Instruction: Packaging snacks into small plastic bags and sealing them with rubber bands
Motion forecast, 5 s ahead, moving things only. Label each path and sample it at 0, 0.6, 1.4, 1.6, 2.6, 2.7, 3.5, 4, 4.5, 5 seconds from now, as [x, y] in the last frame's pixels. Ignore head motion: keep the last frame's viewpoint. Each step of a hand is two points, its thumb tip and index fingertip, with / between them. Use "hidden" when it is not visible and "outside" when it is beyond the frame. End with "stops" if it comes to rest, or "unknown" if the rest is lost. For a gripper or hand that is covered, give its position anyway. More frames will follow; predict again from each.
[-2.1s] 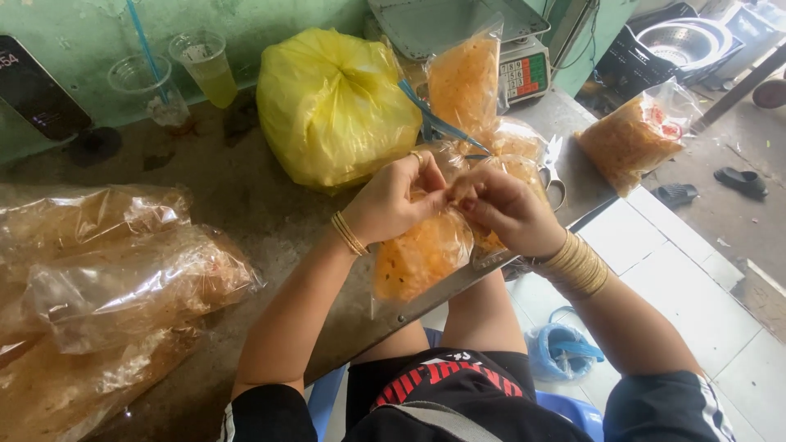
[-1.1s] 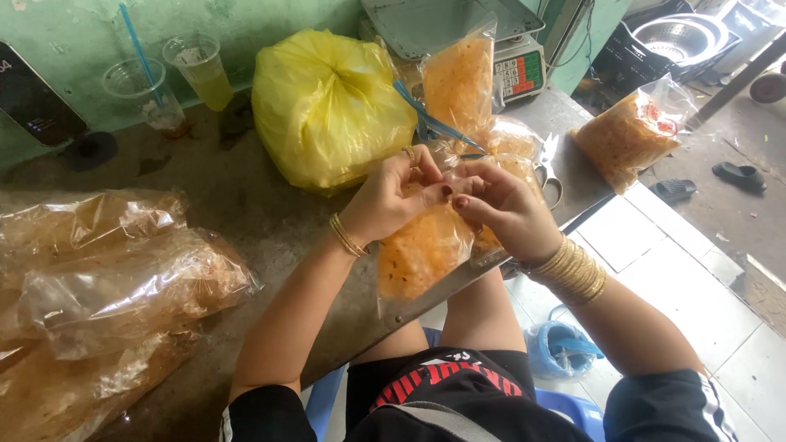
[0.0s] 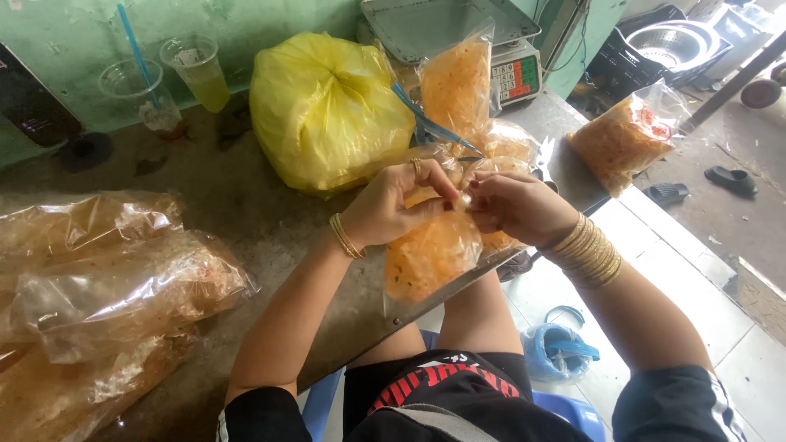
small clear bag of orange snacks: [430, 255] [441, 221] [359, 172] [369, 176] [389, 199] [395, 209] [386, 220] [403, 253] [412, 225] [432, 191]
blue plastic string: [426, 123] [426, 123] [426, 123] [426, 123] [426, 123] [426, 123] [426, 123] [426, 123] [426, 123] [407, 103]
rubber band: hidden hidden hidden hidden [518, 160] [428, 172] [395, 181] [418, 184] [438, 187] hidden
left hand: [456, 204]/[460, 196] [425, 183]/[431, 160] [340, 149]/[334, 147] [354, 156]/[354, 159] [401, 182]/[403, 166] [413, 185]/[413, 162] [401, 202]/[397, 173] [424, 221]/[425, 183] [419, 195]/[419, 190] [425, 137]/[424, 149]
right hand: [476, 193]/[469, 194] [572, 111]/[557, 103] [656, 106]/[660, 118] [666, 107]/[653, 111] [503, 144]/[492, 141] [445, 172]/[435, 169] [420, 186]/[399, 192] [420, 221]/[417, 219] [469, 181]/[469, 192] [427, 130]/[433, 130]

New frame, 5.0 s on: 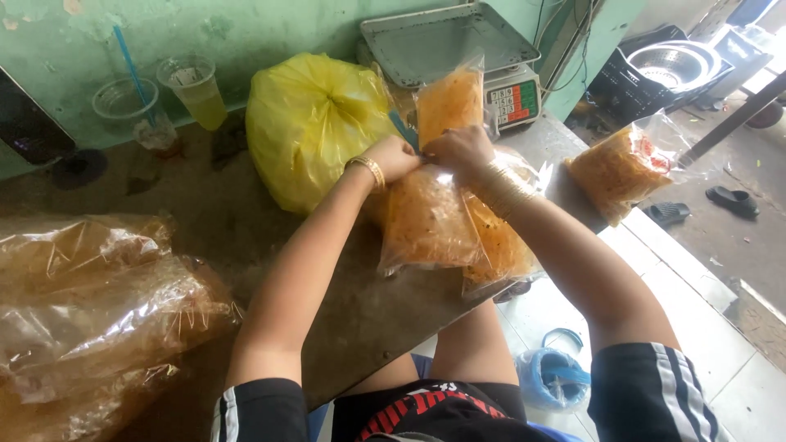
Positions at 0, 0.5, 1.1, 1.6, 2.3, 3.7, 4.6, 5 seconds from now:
small clear bag of orange snacks: [427, 221] [453, 221] [495, 200] [507, 214] stops
small clear bag of orange snacks: [123, 322] [123, 322] [123, 322] [123, 322] [123, 322] [233, 333] [437, 277] [439, 332]
blue plastic string: [405, 129] [454, 59] [473, 161] [490, 198] stops
sealed bag of orange snacks: [450, 101] [436, 108] [461, 122] stops
sealed bag of orange snacks: [501, 243] [510, 200] [551, 172] stops
left hand: [423, 164]/[421, 175] [467, 151]/[455, 118] [478, 161]/[482, 164] [450, 299]/[453, 287] [446, 278]/[449, 272] [300, 243]/[305, 244] [399, 253]/[388, 246] [425, 323]/[403, 339]
right hand: [426, 155]/[431, 155] [470, 103]/[461, 113] [479, 247]/[469, 194] [690, 124]/[676, 142] [616, 144]/[608, 144] [470, 296]/[456, 258] [520, 267]/[529, 264] [551, 288]/[548, 279]

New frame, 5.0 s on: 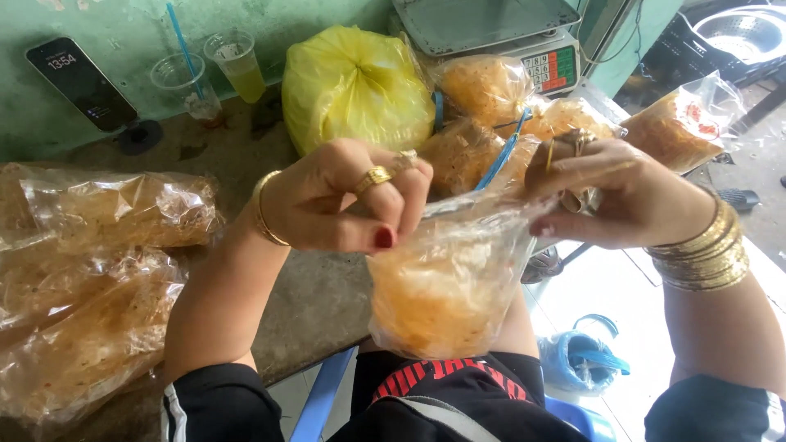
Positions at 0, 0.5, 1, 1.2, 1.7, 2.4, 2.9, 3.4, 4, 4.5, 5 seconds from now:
small clear bag of orange snacks: [445, 285] [455, 218] [452, 240] [464, 246] [428, 248] [401, 276] [409, 248] [397, 265] [409, 233] [402, 232] [391, 238]
left hand: [401, 237]/[386, 256] [413, 211]/[402, 205] [399, 194]/[382, 185] [407, 198]/[388, 185] [399, 192]/[381, 198] [402, 244]/[380, 241] [387, 215]/[375, 210] [398, 248]/[383, 240] [398, 217]/[391, 214] [395, 212]/[389, 208] [391, 208]/[387, 206]
right hand: [544, 232]/[542, 223] [513, 236]/[515, 235] [534, 209]/[532, 210] [539, 253]/[545, 261] [486, 216]/[468, 202] [423, 257]/[433, 257] [445, 212]/[445, 207] [407, 246]/[426, 246] [446, 237]/[448, 234] [424, 228]/[414, 196] [401, 265]/[390, 237]

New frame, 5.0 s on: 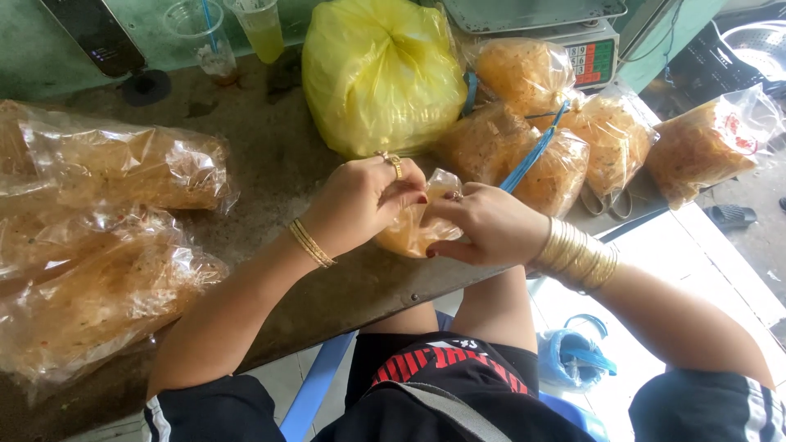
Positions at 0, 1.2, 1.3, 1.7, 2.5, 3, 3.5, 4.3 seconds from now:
small clear bag of orange snacks: [418, 223] [419, 216] [418, 217] [410, 215] [434, 202] [457, 202] [462, 203] [455, 212]
left hand: [424, 193]/[420, 191] [430, 185]/[427, 183] [429, 188]/[422, 183] [416, 181]/[407, 177] [418, 176]/[417, 176] [413, 169]/[429, 156] [424, 165]/[429, 153] [422, 165]/[434, 164]
right hand: [427, 254]/[418, 223] [446, 212]/[431, 172] [436, 217]/[421, 182] [440, 216]/[433, 215] [473, 181]/[492, 183] [514, 187]/[534, 172] [534, 170]/[553, 165] [532, 185]/[512, 161]

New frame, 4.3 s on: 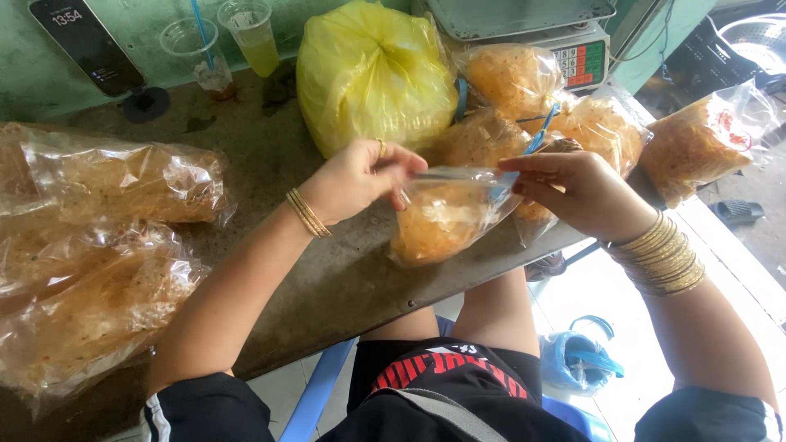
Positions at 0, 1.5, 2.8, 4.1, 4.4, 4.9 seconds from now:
small clear bag of orange snacks: [445, 219] [446, 219] [455, 218] [454, 202] [452, 196] [468, 173]
left hand: [410, 173]/[422, 171] [438, 175]/[445, 194] [467, 183]/[475, 172] [476, 177]/[478, 157] [474, 157]/[479, 149] [507, 116]/[503, 117]
right hand: [521, 190]/[500, 166] [519, 204]/[496, 202] [484, 195]/[481, 182] [482, 173]/[479, 168] [534, 146]/[493, 132] [548, 134]/[483, 112]

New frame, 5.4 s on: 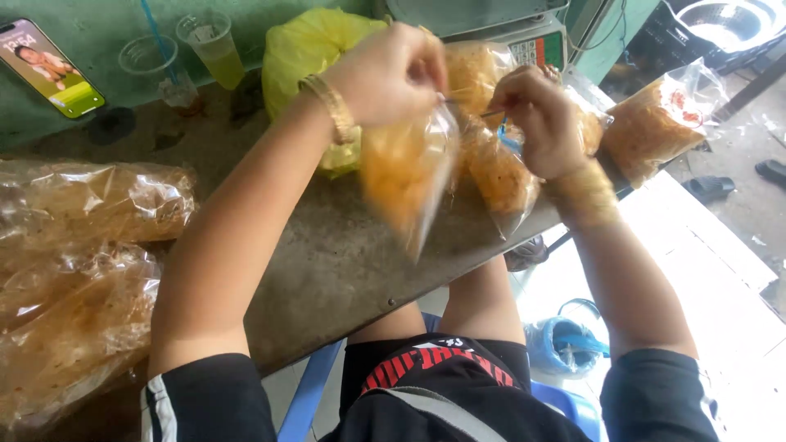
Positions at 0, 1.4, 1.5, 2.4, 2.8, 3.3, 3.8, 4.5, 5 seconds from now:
small clear bag of orange snacks: [408, 166] [480, 137] [453, 116] [426, 145] [439, 177] [429, 200] [431, 219] [418, 215] [424, 208]
left hand: [438, 92]/[446, 94] [451, 49]/[446, 47] [428, 44]/[427, 44] [436, 121]/[431, 118] [445, 130]/[442, 110] [459, 150]/[472, 118] [461, 160]/[460, 151] [451, 183]/[453, 177] [443, 154]/[436, 153]
right hand: [514, 104]/[493, 110] [517, 136]/[511, 93] [512, 116]/[499, 110] [504, 125]/[487, 136] [444, 140]/[438, 125] [465, 140]/[458, 145] [461, 165]/[448, 159] [466, 167]/[471, 175] [438, 149]/[437, 143]

